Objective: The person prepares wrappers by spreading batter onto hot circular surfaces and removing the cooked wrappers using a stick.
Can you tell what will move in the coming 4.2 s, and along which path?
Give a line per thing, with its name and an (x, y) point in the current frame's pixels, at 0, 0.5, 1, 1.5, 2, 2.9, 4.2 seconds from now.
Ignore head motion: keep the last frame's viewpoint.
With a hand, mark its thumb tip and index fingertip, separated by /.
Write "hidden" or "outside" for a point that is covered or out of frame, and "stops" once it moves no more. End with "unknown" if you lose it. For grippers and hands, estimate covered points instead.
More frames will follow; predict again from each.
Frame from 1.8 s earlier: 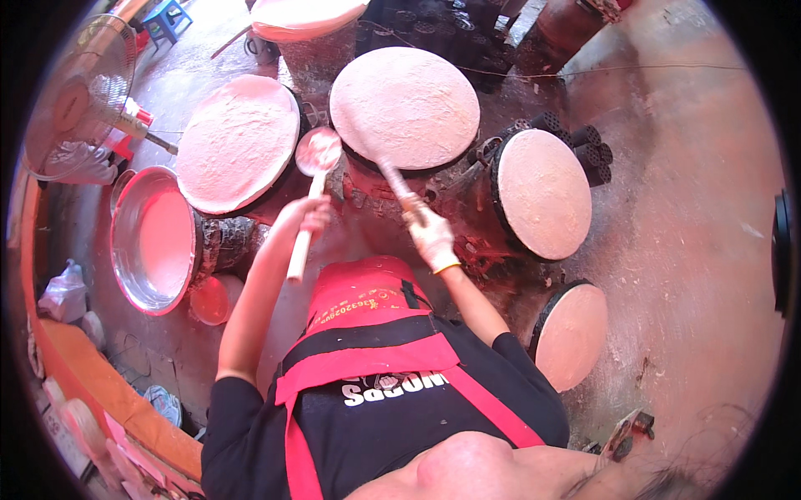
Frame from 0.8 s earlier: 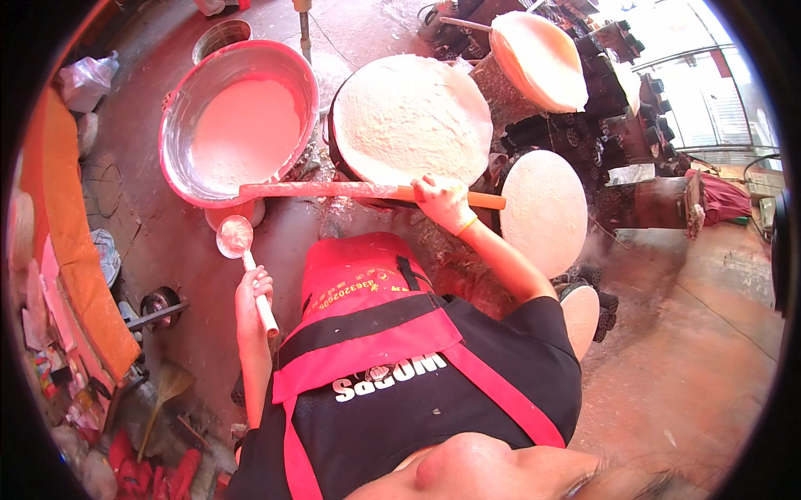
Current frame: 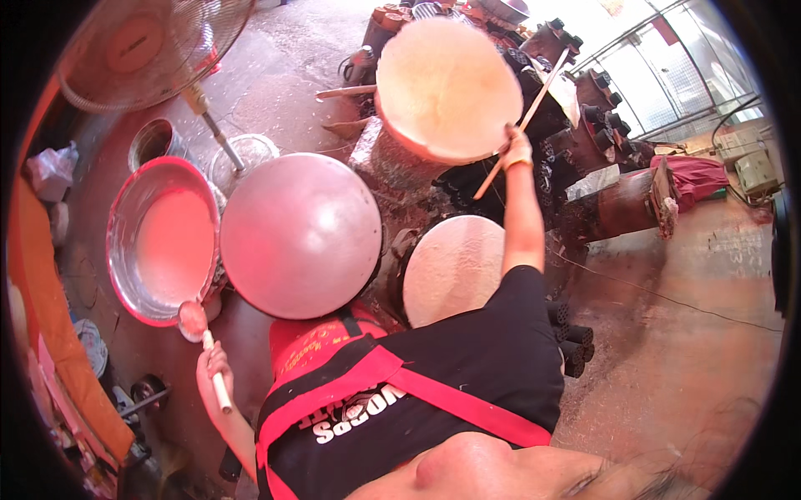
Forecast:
metal ladle with pale handle: (206, 346) (203, 334) (145, 294) (173, 291) (162, 274) (183, 231) (99, 275)
long flat wooden stick: (522, 125) (519, 159) (218, 223) (159, 206) (170, 260) (201, 262) (218, 323)
thin round wrapper: (448, 87) (446, 107) stops
left hand: (205, 349)/(214, 340) (197, 340)/(208, 332) (152, 295)/(151, 299) (172, 280)/(172, 275) (165, 276)/(167, 277) (187, 239)/(186, 235) (104, 283)/(105, 284)
right hand: (508, 122)/(509, 127) (503, 157)/(500, 161) (229, 220)/(236, 215) (168, 198)/(164, 197) (195, 265)/(183, 251) (207, 281)/(214, 271) (264, 370)/(244, 356)

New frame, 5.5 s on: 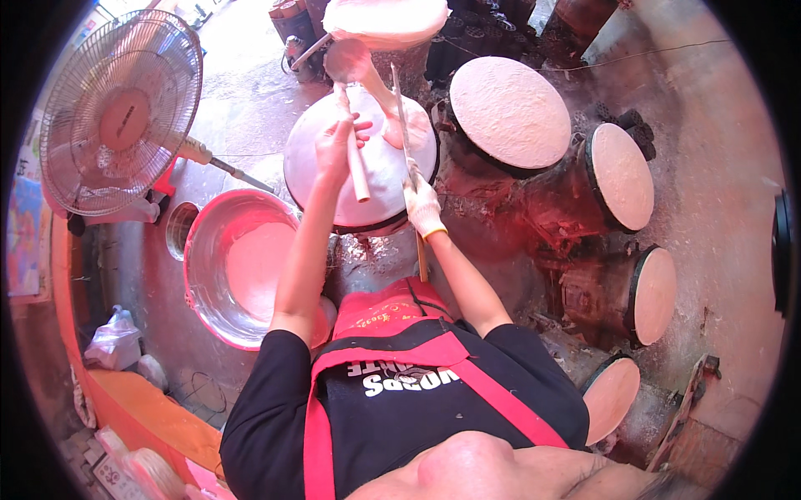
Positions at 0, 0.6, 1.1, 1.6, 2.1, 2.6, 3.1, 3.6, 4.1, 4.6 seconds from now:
metal ladle with pale handle: (348, 115) (285, 151) (258, 268) (264, 309) (284, 316) (299, 324) (311, 341) (279, 304) (264, 346) (266, 346)
long flat wooden stick: (409, 169) (379, 171) (365, 180) (372, 179) (396, 167) (406, 141) (374, 159) (404, 219) (295, 195) (371, 224)
left hand: (356, 115)/(364, 116) (292, 172)/(298, 178) (274, 274)/(273, 278) (277, 310)/(277, 313) (298, 316)/(301, 317) (311, 320)/(314, 319) (328, 340)/(329, 341) (295, 308)/(298, 308) (279, 353)/(278, 348) (279, 350)/(279, 346)
right hand: (412, 180)/(417, 162) (377, 177)/(378, 168) (363, 185)/(367, 174) (371, 186)/(374, 172) (398, 169)/(398, 159) (407, 152)/(399, 144) (401, 160)/(389, 158) (447, 240)/(438, 228) (296, 203)/(293, 203) (370, 219)/(367, 223)

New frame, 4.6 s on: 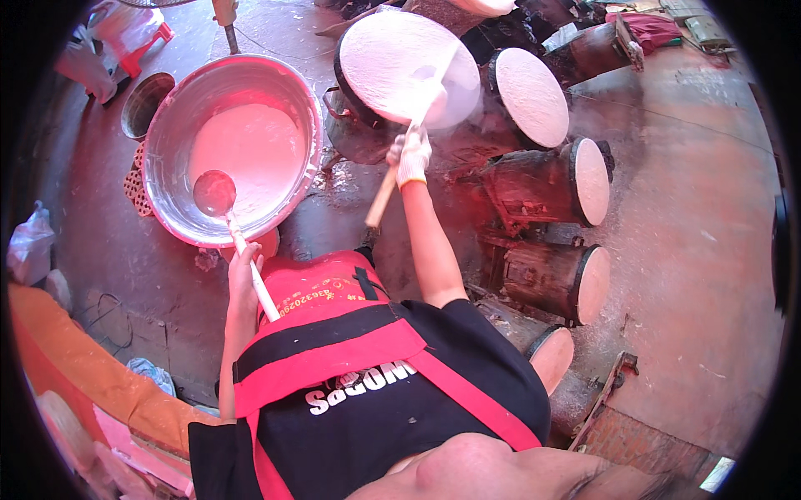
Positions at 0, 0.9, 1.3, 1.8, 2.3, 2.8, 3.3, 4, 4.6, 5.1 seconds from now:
metal ladle with pale handle: (238, 237) (304, 198) (342, 188) (370, 148) (379, 152) (390, 114) (348, 114) (517, 196) (589, 281) (598, 323)
long flat wooden stick: (414, 129) (446, 133) (466, 113) (437, 128) (465, 121) (432, 146) (398, 153) (531, 247) (552, 335) (529, 488)
thin round wrapper: (551, 359) (551, 359) (551, 359) (551, 359) (551, 359) (551, 359) (551, 359) (551, 359) (552, 367) (544, 447)
left hand: (254, 245)/(253, 241) (323, 210)/(319, 207) (361, 198)/(358, 197) (378, 158)/(377, 162) (387, 165)/(383, 168) (398, 123)/(393, 119) (356, 121)/(352, 124) (514, 194)/(515, 204) (589, 279)/(584, 284) (599, 320)/(595, 325)
right hand: (415, 124)/(409, 128) (447, 142)/(438, 137) (474, 126)/(466, 118) (439, 133)/(436, 122) (461, 130)/(459, 121) (435, 158)/(433, 148) (415, 173)/(415, 161) (521, 258)/(518, 260) (538, 353)/(540, 358) (542, 483)/(534, 484)

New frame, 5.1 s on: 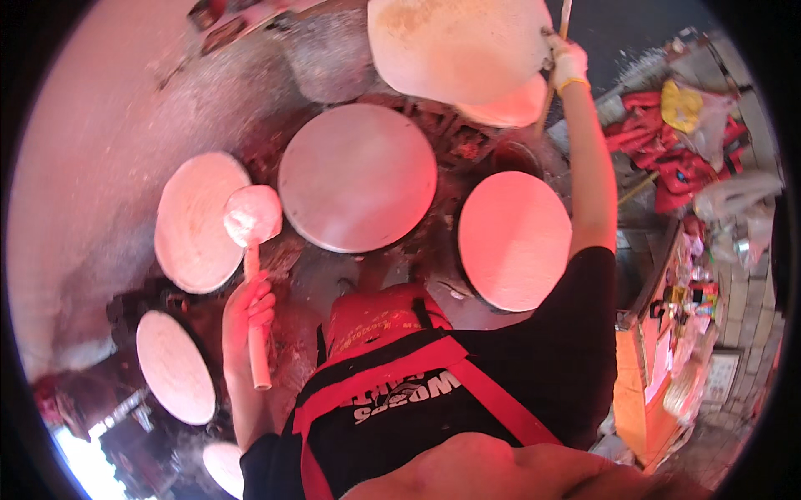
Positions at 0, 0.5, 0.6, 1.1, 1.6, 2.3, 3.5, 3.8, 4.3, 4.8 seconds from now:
metal ladle with pale handle: (253, 272) (309, 228) (324, 218) (377, 167) (331, 106) (264, 281) (338, 381) (349, 391) (337, 394) (284, 372)
long flat wooden stick: (558, 52) (542, 115) (544, 116) (460, 182) (400, 205) (371, 210) (421, 177) (387, 200) (416, 228) (416, 277)
thin round wrapper: (459, 44) (485, 78) stops
left hand: (250, 282)/(261, 273) (300, 244)/(318, 232) (318, 234)/(330, 224) (372, 179)/(371, 175) (314, 121)/(317, 116) (283, 283)/(284, 290) (349, 373)/(335, 362) (362, 388)/(351, 377) (343, 386)/(338, 373) (294, 373)/(300, 368)
right hand: (540, 30)/(543, 39) (532, 109)/(530, 114) (536, 112)/(534, 117) (467, 203)/(467, 190) (393, 213)/(405, 196) (372, 212)/(373, 198) (435, 188)/(418, 176) (416, 199)/(399, 194) (445, 235)/(430, 222) (419, 304)/(413, 285)

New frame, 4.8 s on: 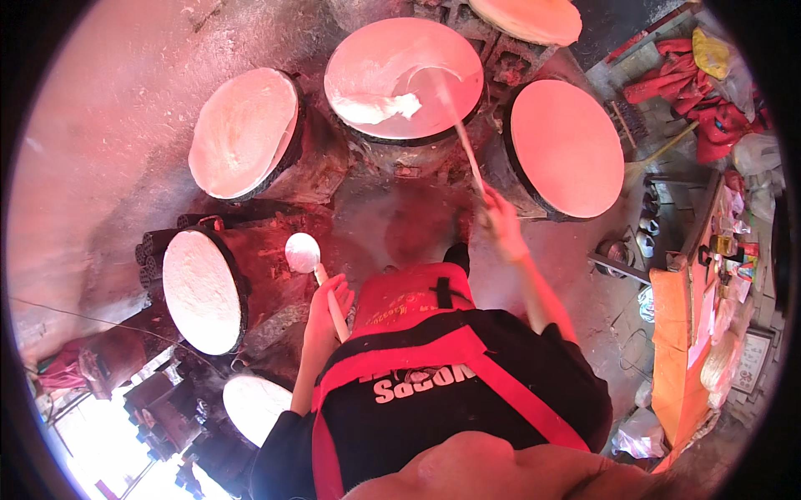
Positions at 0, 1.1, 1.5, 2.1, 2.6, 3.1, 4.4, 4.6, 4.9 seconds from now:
metal ladle with pale handle: (322, 279) (331, 286) (364, 262) (365, 240) (380, 213) (372, 158) (388, 265) (370, 272) (334, 273)
long flat wooden stick: (473, 169) (401, 165) (430, 157) (477, 129) (458, 143) (462, 160) (365, 283) (365, 289) (342, 286)
left hand: (333, 280)/(340, 276) (348, 287)/(353, 276) (380, 259)/(384, 250) (386, 238)/(391, 237) (387, 223)/(387, 223) (382, 162)/(380, 169) (390, 262)/(397, 268) (376, 271)/(379, 270) (338, 278)/(345, 273)
right hand: (476, 198)/(469, 180) (405, 174)/(401, 162) (450, 172)/(443, 163) (474, 129)/(475, 114) (454, 154)/(452, 142) (470, 172)/(467, 157) (416, 262)/(410, 252) (410, 166)/(410, 169) (423, 142)/(419, 143)

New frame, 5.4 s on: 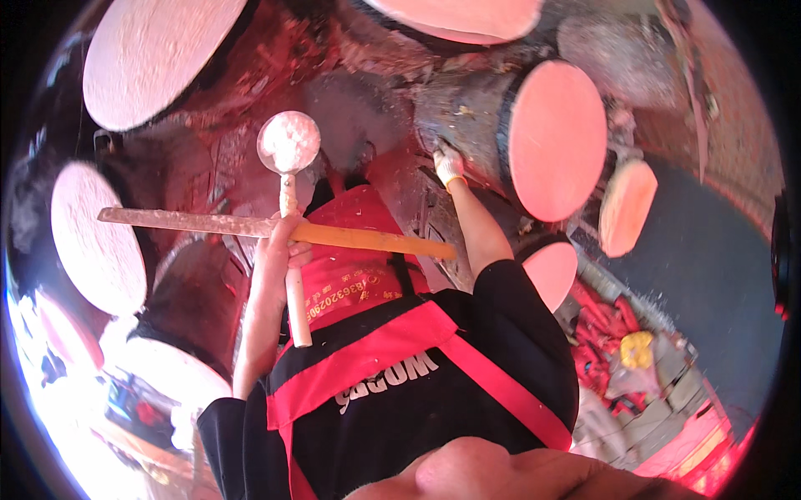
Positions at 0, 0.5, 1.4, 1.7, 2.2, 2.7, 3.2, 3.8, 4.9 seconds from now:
metal ladle with pale handle: (289, 206) (303, 203) (267, 104) (307, 69) (442, 238) (320, 359) (311, 409) (260, 393) outside
long flat wooden stick: (278, 230) (291, 229) (263, 135) (325, 108) (451, 245) (350, 351) (292, 408) (278, 416) (280, 463)
thin round wrapper: (457, 15) (457, 15) outside (720, 143) (628, 200) (661, 265) hidden hidden hidden
left hand: (293, 216)/(299, 209) (310, 211)/(316, 204) (269, 111)/(285, 109) (289, 104)/(313, 105) (422, 240)/(452, 227) (316, 366)/(332, 352) (309, 408)/(311, 406) (268, 392)/(263, 393) outside
right hand: (432, 145)/(436, 141) (436, 137)/(436, 134) outside (729, 227)/(726, 227) (612, 235)/(613, 234) (588, 183)/(588, 171) (290, 416)/(284, 404) (275, 422)/(271, 407) (263, 442)/(269, 462)

